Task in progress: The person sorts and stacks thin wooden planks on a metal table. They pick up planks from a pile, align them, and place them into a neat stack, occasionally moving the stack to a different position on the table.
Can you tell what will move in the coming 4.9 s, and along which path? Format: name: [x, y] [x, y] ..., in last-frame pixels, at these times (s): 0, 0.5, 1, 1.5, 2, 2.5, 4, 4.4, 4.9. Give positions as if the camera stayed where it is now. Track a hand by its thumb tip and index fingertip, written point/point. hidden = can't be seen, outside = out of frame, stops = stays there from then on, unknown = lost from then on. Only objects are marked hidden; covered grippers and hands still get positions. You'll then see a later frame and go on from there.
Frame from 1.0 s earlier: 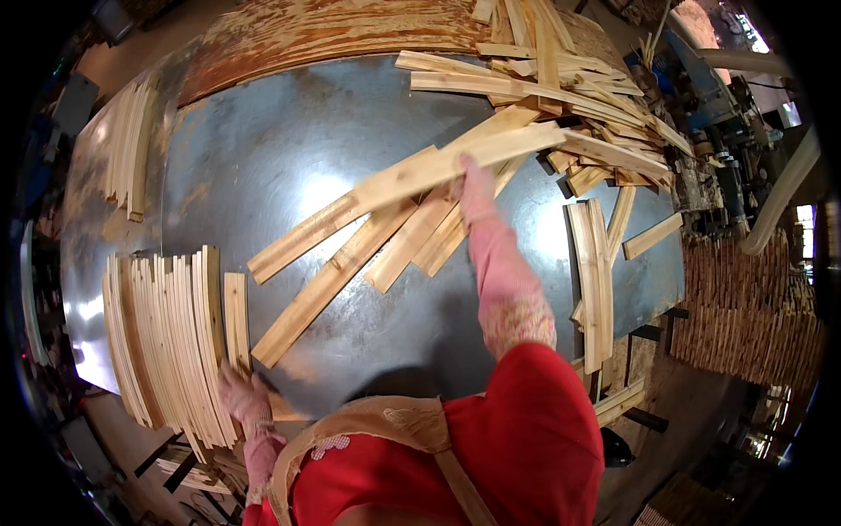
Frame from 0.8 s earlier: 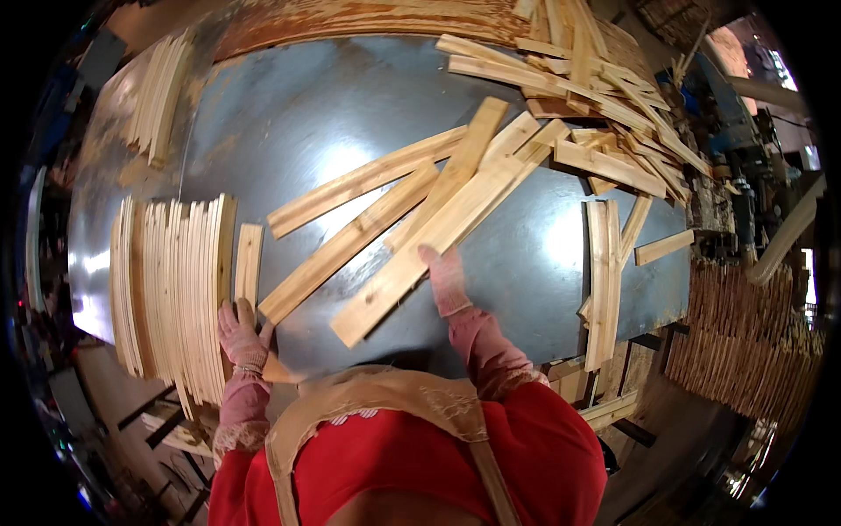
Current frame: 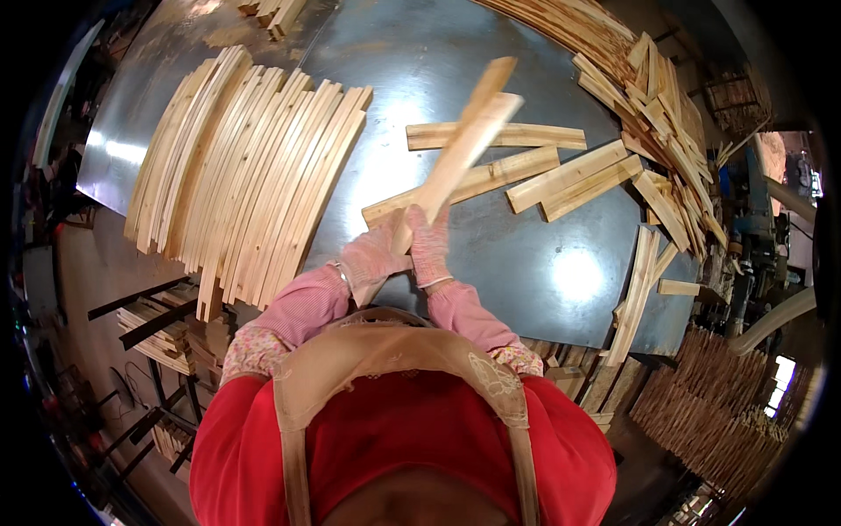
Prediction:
long wooden plank with brown streak: [495, 135] [495, 135] [495, 135] [495, 135] [495, 135] [503, 141] [547, 204] [532, 197] [532, 197]
long knotty wooden plank: [467, 183] [467, 183] [467, 183] [463, 187] [473, 196] [359, 162] hidden hidden hidden
long pale wooden plank: [444, 181] [360, 195] [341, 173] [327, 206] [327, 206] hidden hidden hidden hidden
darker tan wooden plank: [469, 121] [446, 154] [439, 152] [247, 131] [197, 149] [212, 145] hidden hidden hidden
pale wooden plank: [568, 175] [568, 175] [568, 175] [568, 175] [568, 175] [568, 175] [508, 206] [497, 206] [427, 186]
yellowish wooden plank: [593, 188] [593, 188] [593, 188] [593, 188] [593, 188] [593, 188] [532, 219] [518, 219] [444, 192]
left hand: [403, 250]/[391, 220] [349, 232]/[360, 237] [327, 235]/[313, 192] [225, 174]/[216, 178] [208, 188]/[186, 165] [354, 238]/[344, 200] [529, 249]/[514, 240] [506, 254]/[491, 240] [424, 248]/[425, 235]
right hand: [419, 207]/[440, 194] [419, 218]/[420, 211] [450, 253]/[451, 234] [480, 171]/[514, 164] [470, 171]/[501, 174] [477, 158]/[482, 131] [531, 265]/[548, 254] [515, 245]/[510, 237] [442, 208]/[431, 208]

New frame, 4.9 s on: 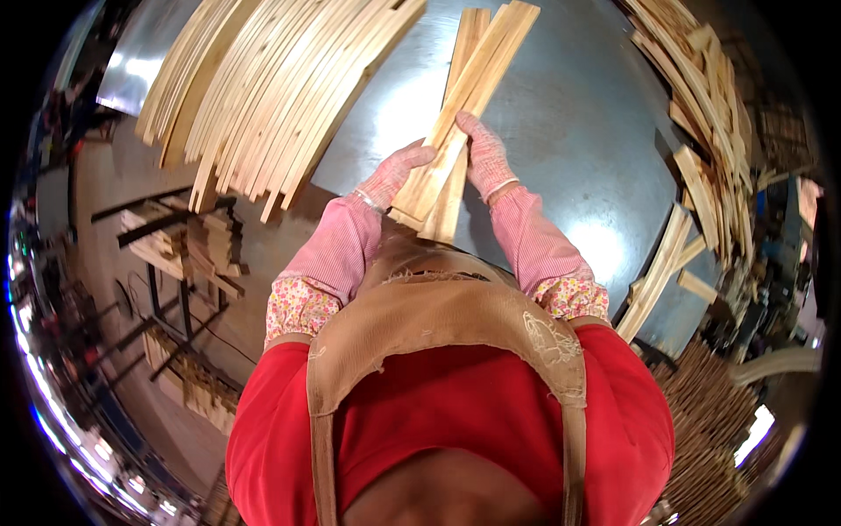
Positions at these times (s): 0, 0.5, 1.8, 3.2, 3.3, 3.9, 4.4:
light wooden plank: [652, 274] [652, 274] [661, 259] [683, 276] [684, 277] [673, 259] [521, 124]
light yellowish wooden plank: [664, 276] [664, 276] [664, 276] [664, 276] [664, 276] [663, 252] [548, 121]
narrow wooden plank: [686, 255] [686, 255] [666, 364] hidden hidden hidden hidden
short pale wooden plank: [696, 287] [696, 287] [696, 287] [701, 292] [701, 290] [683, 306] [562, 135]
left hand: [434, 154]/[440, 145] [327, 180]/[310, 146] [592, 277]/[613, 252] [626, 287]/[647, 264] [628, 285]/[648, 265] [594, 287]/[601, 246] [495, 177]/[499, 164]
right hand: [460, 114]/[450, 118] [362, 159]/[366, 135] [614, 364]/[629, 370] [686, 271]/[690, 285] [685, 268]/[690, 284] [665, 312]/[669, 300] [534, 168]/[535, 141]

